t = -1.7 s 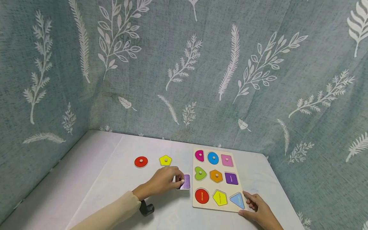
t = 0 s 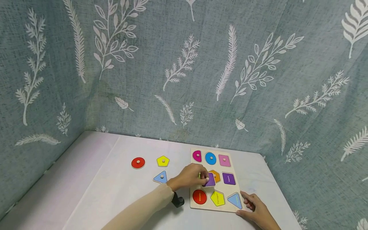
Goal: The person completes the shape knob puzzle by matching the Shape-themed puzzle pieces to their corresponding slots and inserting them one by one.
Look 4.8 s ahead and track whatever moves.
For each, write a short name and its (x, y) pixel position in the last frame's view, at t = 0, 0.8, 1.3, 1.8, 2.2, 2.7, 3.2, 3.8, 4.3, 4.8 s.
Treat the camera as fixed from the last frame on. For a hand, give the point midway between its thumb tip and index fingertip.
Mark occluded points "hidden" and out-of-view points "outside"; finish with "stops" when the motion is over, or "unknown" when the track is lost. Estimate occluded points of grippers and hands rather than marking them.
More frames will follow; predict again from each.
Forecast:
purple square puzzle piece: (208, 180) (217, 181) (223, 181) (229, 179) stops
left hand: (203, 179) (212, 180) (218, 180) (223, 178) (223, 178) (224, 177) (225, 176) (224, 176) (218, 173) (196, 168)

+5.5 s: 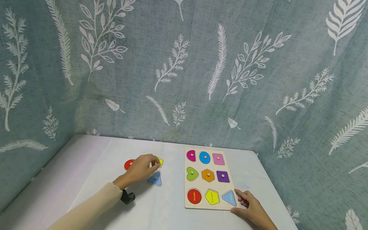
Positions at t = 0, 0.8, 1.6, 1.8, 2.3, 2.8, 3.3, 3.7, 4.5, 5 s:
red circle puzzle piece: (131, 164) (131, 165) (131, 165) (131, 165) (131, 164) (134, 167) (144, 172) (153, 175) (164, 178) (171, 178)
left hand: (155, 165) (128, 161) (127, 165) (127, 165) (127, 164) (129, 167) (139, 172) (146, 175) (158, 178) (165, 178)

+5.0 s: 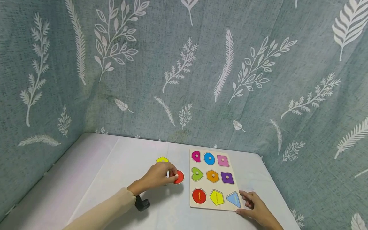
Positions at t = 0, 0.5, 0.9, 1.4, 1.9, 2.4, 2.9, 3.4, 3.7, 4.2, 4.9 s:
red circle puzzle piece: (177, 177) (184, 179) (190, 182) (196, 188) (200, 193) stops
left hand: (171, 177) (179, 178) (185, 181) (191, 187) (195, 192) (197, 192) (195, 192) (194, 195) (194, 194) (187, 180) (169, 164)

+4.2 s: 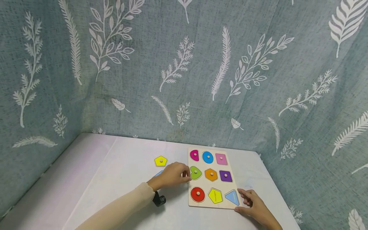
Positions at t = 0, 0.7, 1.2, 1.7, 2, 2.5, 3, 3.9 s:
yellow pentagon puzzle piece: (161, 161) (161, 161) (161, 161) (161, 161) (161, 161) (161, 161) (164, 161) (170, 165)
left hand: (186, 179) (167, 164) (161, 160) (157, 161) (157, 161) (156, 161) (158, 160) (165, 165)

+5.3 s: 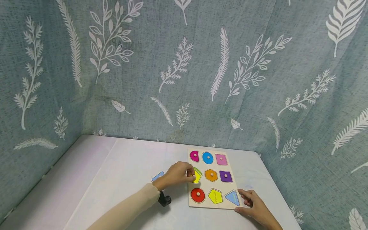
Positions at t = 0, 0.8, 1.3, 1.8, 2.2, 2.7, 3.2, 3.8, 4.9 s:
yellow pentagon puzzle piece: (195, 176) (205, 183) (211, 188) (214, 192) (216, 194) stops
left hand: (189, 177) (199, 183) (205, 188) (209, 191) (210, 193) (210, 195) (211, 196) (209, 194) (173, 173)

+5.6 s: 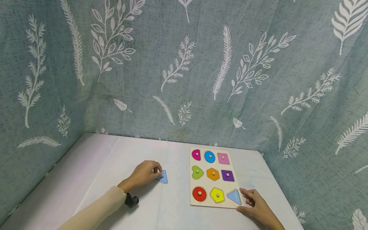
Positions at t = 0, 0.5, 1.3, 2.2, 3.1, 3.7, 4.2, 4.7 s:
light blue triangle puzzle piece: (162, 177) (161, 177) (162, 177) (167, 175) (183, 177) (198, 180) (208, 184) (218, 188)
left hand: (158, 172) (158, 174) (159, 175) (163, 174) (178, 175) (194, 178) (204, 182) (213, 186)

